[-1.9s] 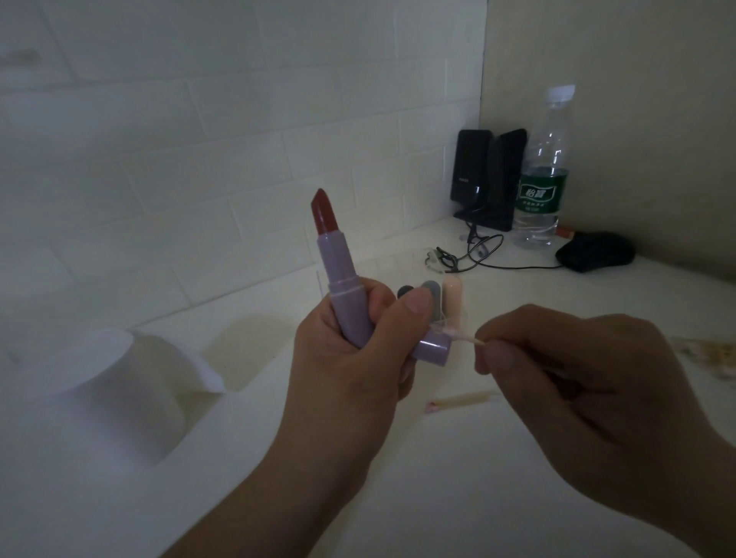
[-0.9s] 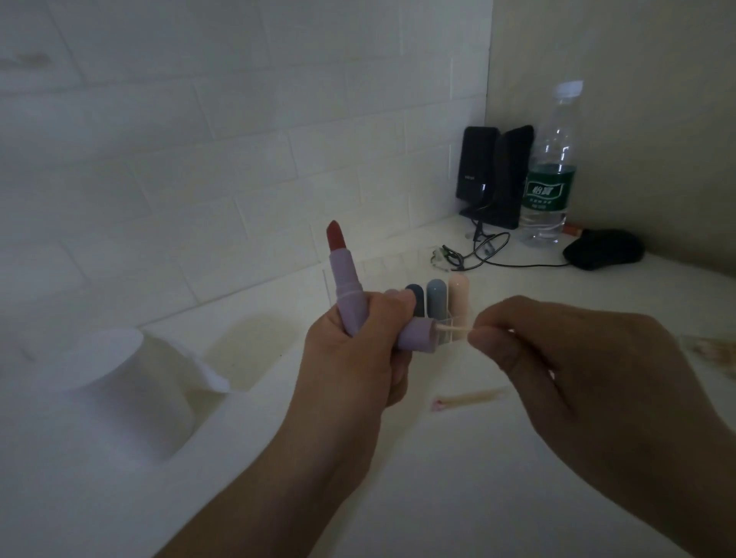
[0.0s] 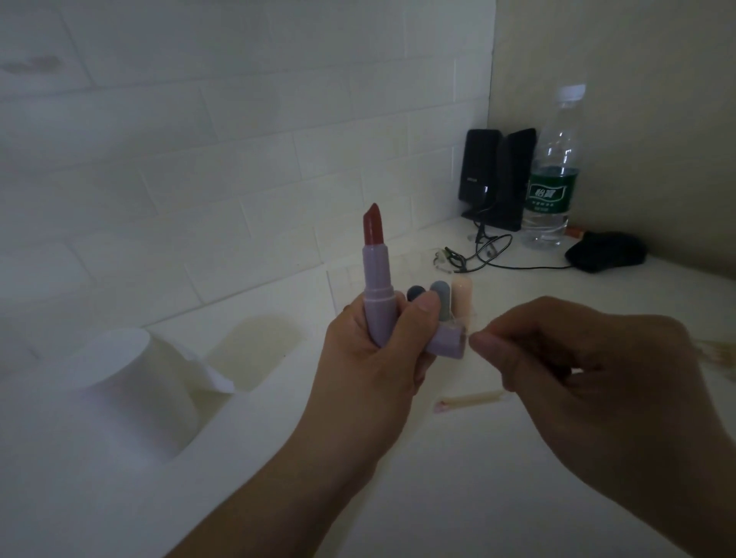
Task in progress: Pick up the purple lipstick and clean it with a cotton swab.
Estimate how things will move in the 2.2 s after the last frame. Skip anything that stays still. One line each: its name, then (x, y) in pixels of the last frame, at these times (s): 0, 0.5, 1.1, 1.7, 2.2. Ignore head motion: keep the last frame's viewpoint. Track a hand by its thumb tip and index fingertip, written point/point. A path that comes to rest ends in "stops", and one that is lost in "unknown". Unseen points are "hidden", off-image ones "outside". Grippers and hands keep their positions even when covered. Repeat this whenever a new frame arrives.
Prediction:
purple lipstick tube: (378, 290) (377, 289) (379, 289) (382, 291) (344, 274)
purple lipstick cap: (444, 339) (443, 341) (444, 344) (447, 347) (409, 321)
wooden cotton swab: (468, 339) (468, 335) (467, 343) (472, 352) (469, 318)
left hand: (435, 298)/(434, 340) (432, 299)/(433, 342) (437, 300)/(430, 339) (439, 299)/(437, 344) (408, 268)/(403, 327)
right hand: (466, 346)/(479, 356) (477, 343)/(483, 364) (470, 351)/(488, 375) (464, 363)/(492, 379) (499, 339)/(506, 357)

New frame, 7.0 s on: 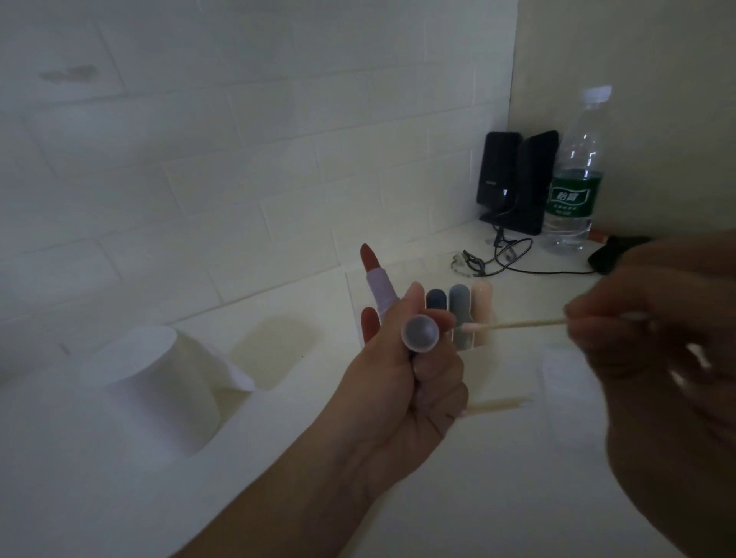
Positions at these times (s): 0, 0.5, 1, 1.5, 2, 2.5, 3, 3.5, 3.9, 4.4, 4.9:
purple lipstick tube: (382, 290) (364, 293) (347, 287) (351, 289) (355, 289) (348, 284) (356, 290) (341, 283) (360, 287) (379, 295) (400, 303)
purple lipstick cap: (420, 333) (426, 337) (411, 325) (415, 330) (415, 333) (410, 328) (414, 333) (401, 324) (411, 327) (443, 325) (492, 322)
wooden cotton swab: hidden hidden (453, 361) (446, 368) (447, 371) (444, 365) (464, 343) (596, 289) (592, 364) (587, 363) (576, 361)
left hand: (421, 287)/(441, 327) (421, 277)/(436, 313) (391, 272)/(413, 309) (397, 278)/(415, 316) (399, 279)/(423, 318) (396, 275)/(420, 314) (402, 284)/(428, 328) (386, 281)/(405, 319) (410, 289)/(424, 321) unknown

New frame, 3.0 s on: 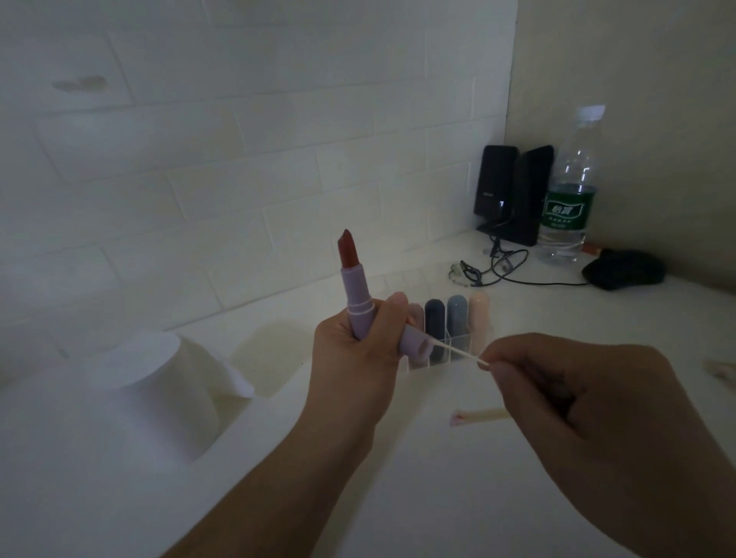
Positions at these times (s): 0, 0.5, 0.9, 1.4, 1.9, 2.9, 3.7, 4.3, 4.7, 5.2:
purple lipstick tube: (358, 300) (343, 293) (362, 297) (381, 305) (401, 314) (440, 319) (439, 323) (450, 331) (453, 331) (444, 307)
purple lipstick cap: (414, 343) (401, 333) (411, 337) (443, 336) (490, 335) (548, 345) (535, 347) (545, 348) (545, 350) (575, 348)
wooden cotton swab: (462, 353) (589, 301) (586, 374) (580, 373) (572, 371) stops
left hand: (402, 295)/(428, 338) (386, 291)/(406, 329) (410, 300)/(424, 331) unknown
right hand: (480, 371)/(467, 387) (603, 301)/(605, 315) (599, 375)/(606, 385) unknown

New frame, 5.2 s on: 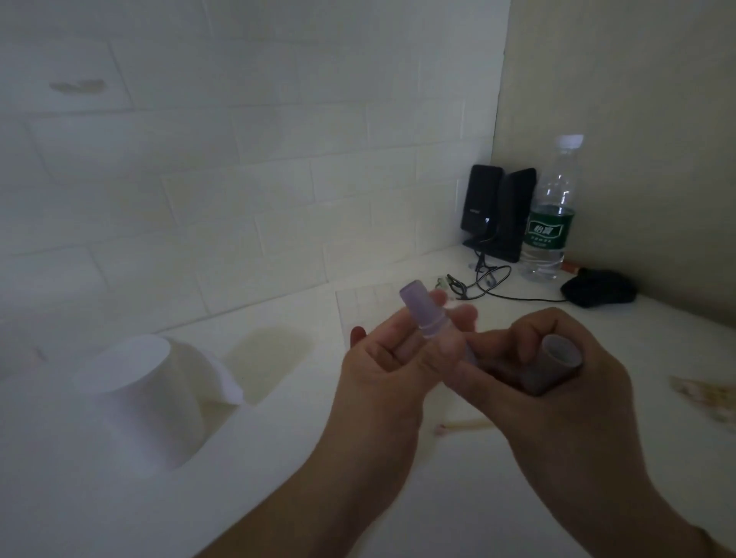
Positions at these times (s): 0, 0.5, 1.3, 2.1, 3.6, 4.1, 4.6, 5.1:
purple lipstick tube: (432, 321) (413, 323) (458, 348) (414, 332) (445, 345) (451, 350) (459, 338) (464, 352)
purple lipstick cap: (551, 362) (548, 343) (525, 337) (436, 299) (437, 298) (443, 304) (464, 309) (453, 300)
white tissue: hidden (564, 431) (564, 431) (564, 431) (564, 431) (510, 344) (469, 385) (509, 342)
left hand: (475, 336)/(465, 305) (467, 344)/(424, 316) (483, 389)/(480, 334) (418, 343)/(441, 327) (446, 354)/(446, 295) (468, 374)/(472, 324) (481, 387)/(487, 298) (477, 374)/(491, 324)
right hand: (442, 385)/(507, 366) (525, 333)/(510, 339) (523, 358)/(508, 312) (540, 414)/(539, 376) (549, 371)/(562, 358) (523, 341)/(505, 334) (477, 357)/(451, 353) (502, 347)/(479, 344)

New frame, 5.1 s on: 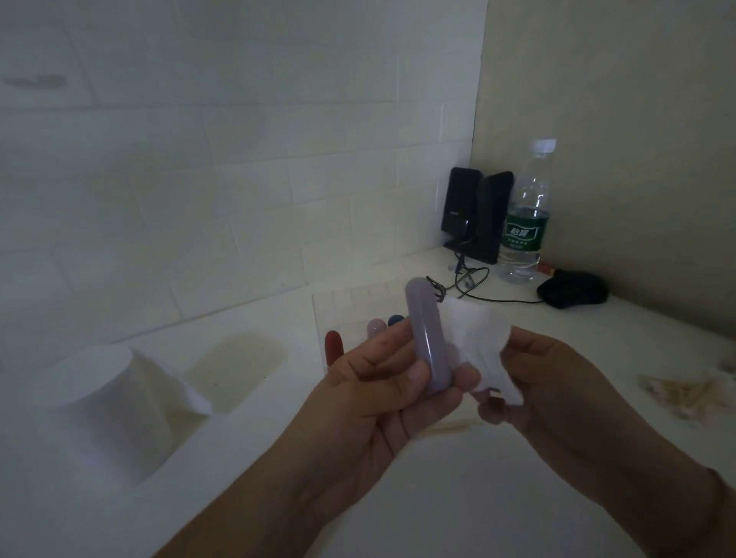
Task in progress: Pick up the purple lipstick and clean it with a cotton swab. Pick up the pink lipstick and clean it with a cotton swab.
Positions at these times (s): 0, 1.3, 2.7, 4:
purple lipstick tube: (432, 357) (384, 327) hidden (356, 349)
purple lipstick cap: (422, 304) (403, 288) hidden (353, 331)
white tissue: (478, 345) (294, 307) (333, 348) (408, 390)
pink lipstick tube: hidden (366, 366) (430, 342) (442, 387)
pink lipstick cap: (377, 328) (377, 328) (452, 299) (485, 358)
left hand: (445, 379)/(460, 328) (298, 321)/(319, 313) (351, 312)/(365, 324) (461, 388)/(462, 395)
right hand: (474, 350)/(451, 347) (401, 298)/(395, 268) (455, 307)/(443, 301) (466, 350)/(453, 366)

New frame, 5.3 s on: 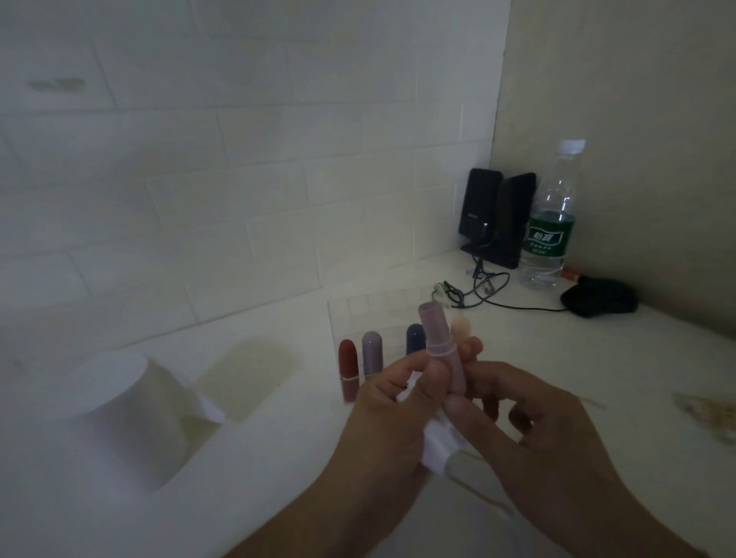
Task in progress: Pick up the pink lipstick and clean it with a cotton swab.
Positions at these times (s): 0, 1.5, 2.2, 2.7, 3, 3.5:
white tissue: (435, 435) (408, 415) (406, 412) (408, 406) (343, 355) (509, 366)
pink lipstick tube: (443, 349) (447, 372) (440, 373) (428, 333) (338, 283) (399, 320)
left hand: (471, 376)/(482, 358) (440, 361)/(438, 360) (446, 366)/(450, 363) (441, 358)/(454, 350) (355, 304)/(371, 299) (428, 346)/(424, 349)
right hand: (448, 416)/(436, 375) (477, 388)/(473, 458) (471, 395)/(455, 448) (475, 375)/(448, 415) (392, 433)/(394, 414) (529, 368)/(495, 352)

